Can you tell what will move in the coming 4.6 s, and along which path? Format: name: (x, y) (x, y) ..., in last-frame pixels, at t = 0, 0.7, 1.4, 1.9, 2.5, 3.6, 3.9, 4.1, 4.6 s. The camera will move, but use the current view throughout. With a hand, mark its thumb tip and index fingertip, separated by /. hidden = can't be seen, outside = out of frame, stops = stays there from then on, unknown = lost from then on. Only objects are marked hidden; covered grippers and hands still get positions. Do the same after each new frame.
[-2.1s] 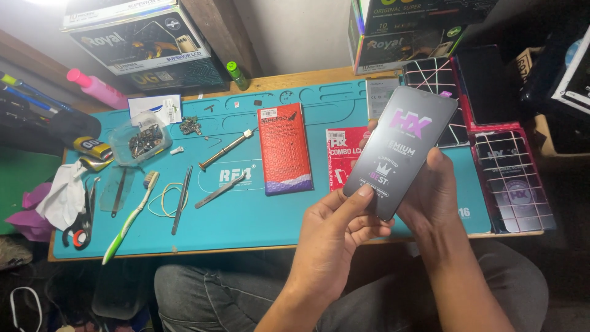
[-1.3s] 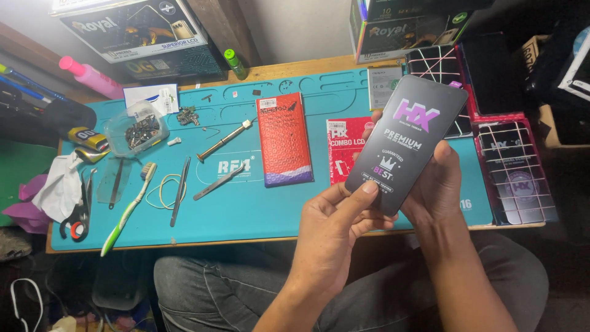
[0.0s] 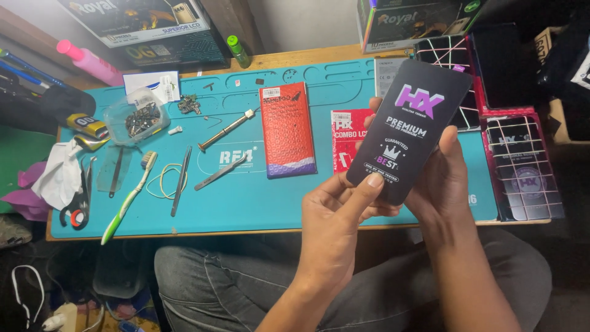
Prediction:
black phone with HX Premium screen film: (408, 132) (388, 135) (379, 148) (365, 152) (374, 145) (334, 164) (299, 154) (291, 146) (277, 156)
left hand: (375, 183)/(381, 181) (368, 182)/(367, 173) (371, 130)/(369, 95) (357, 121)/(357, 102) (370, 126)/(343, 92) (313, 199)/(313, 204) (276, 195)/(286, 196) (246, 206)/(253, 196) (248, 221)/(215, 191)
right hand: (452, 133)/(407, 91) (391, 135)/(394, 98) (378, 162)/(378, 125) (374, 158)/(367, 120) (379, 149)/(373, 110) (330, 166)/(344, 131) (303, 161)/(305, 122) (290, 152)/(288, 113) (272, 165)/(275, 125)

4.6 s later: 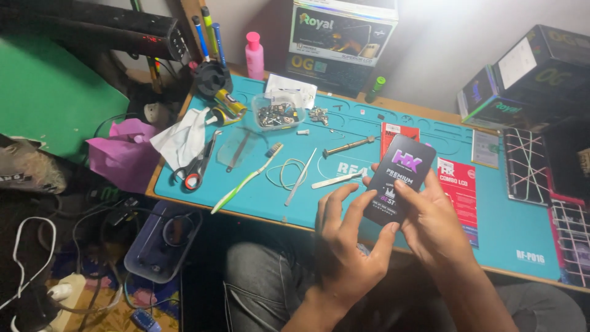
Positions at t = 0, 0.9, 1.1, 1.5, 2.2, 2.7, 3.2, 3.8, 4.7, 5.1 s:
black phone with HX Premium screen film: (399, 181) (406, 176) (414, 171) (419, 177) (422, 183) (404, 207) (401, 210) (438, 184) (504, 166) (529, 159)
cream rubber band: (292, 174) (292, 174) (292, 174) (294, 169) (290, 159) (379, 184) (404, 193) (433, 186) (491, 177) (460, 172)
left hand: (392, 227)/(374, 193) (297, 193)/(291, 176) (243, 177)/(240, 166) (289, 165)/(283, 155) (281, 149)/(289, 138) (391, 213)/(375, 156) (418, 227)/(397, 153) (422, 243)/(400, 196) (400, 239)/(410, 238) (349, 200)/(356, 204)
right hand: (400, 186)/(399, 155) (409, 177)/(410, 147) (417, 173)/(418, 149) (423, 180)/(424, 153) (426, 188)/(424, 154) (408, 220)/(406, 168) (409, 223)/(402, 175) (441, 193)/(441, 153) (515, 164)/(517, 144) (547, 161)/(548, 137)

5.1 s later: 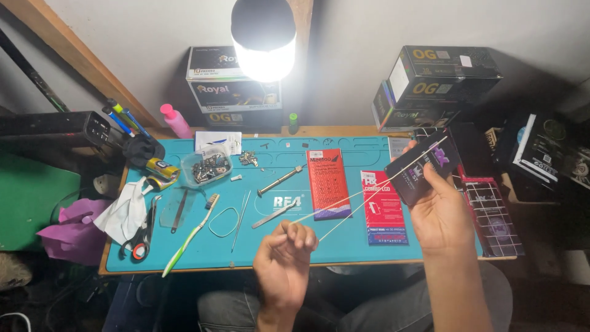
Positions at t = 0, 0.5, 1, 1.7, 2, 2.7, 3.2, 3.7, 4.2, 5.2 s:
black phone with HX Premium screen film: (420, 168) (406, 184) (358, 218) (344, 226) (341, 217) (372, 197) (369, 198) (346, 207) (327, 236) (356, 219)
cream rubber band: (365, 193) (365, 189) (342, 221) (334, 230) (332, 219) (357, 194) (356, 193) (342, 197) (334, 231) (367, 221)
pale green rubber band: (223, 221) (223, 221) (223, 221) (223, 221) (223, 221) (223, 221) (223, 221) (223, 221) (223, 221) (234, 228)
left hand: (283, 236)/(289, 238) (309, 197)/(305, 185) (343, 211)/(327, 185) (337, 214)/(326, 195) (337, 201)/(335, 222) (342, 246)/(338, 239) (332, 247)/(322, 230) (311, 232)/(289, 212) (301, 215)/(290, 195) (223, 226)/(223, 222)
right hand: (431, 169)/(431, 147) (397, 192)/(433, 163) (362, 221)/(352, 181) (350, 228)/(336, 190) (340, 222)/(340, 177) (374, 200)/(375, 172) (371, 202)/(371, 171) (394, 194)/(377, 190) (340, 239)/(329, 212) (359, 214)/(357, 202)

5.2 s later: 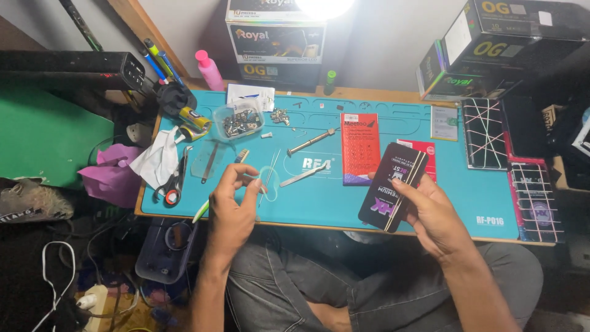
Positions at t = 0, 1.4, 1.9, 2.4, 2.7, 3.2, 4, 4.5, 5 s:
black phone with HX Premium screen film: (394, 187) (401, 194) (439, 170) (478, 144) (453, 149) (479, 143) (438, 152) (390, 192) (388, 185)
cream rubber band: (406, 191) (415, 193) (451, 174) (487, 156) (462, 159) (489, 152) (449, 160) (405, 188) (399, 183)
pale green rubber band: (268, 184) (398, 177) (423, 170) (433, 172) (447, 169) (438, 168) (411, 160) (376, 189) (372, 184)
left hand: (258, 180)/(258, 177) (423, 199)/(403, 149) (411, 210)/(396, 208) (364, 206)/(372, 206) (393, 236)/(406, 235) (357, 239)/(366, 240) (398, 174)/(379, 147) (384, 171)/(374, 151) (381, 167)/(366, 177)
right hand: (398, 183)/(396, 170) (402, 189)/(400, 163) (442, 159)/(446, 138) (495, 133)/(480, 119) (469, 137)/(451, 129) (499, 130)/(480, 119) (443, 137)/(457, 111) (385, 182)/(371, 152) (377, 174)/(375, 144)

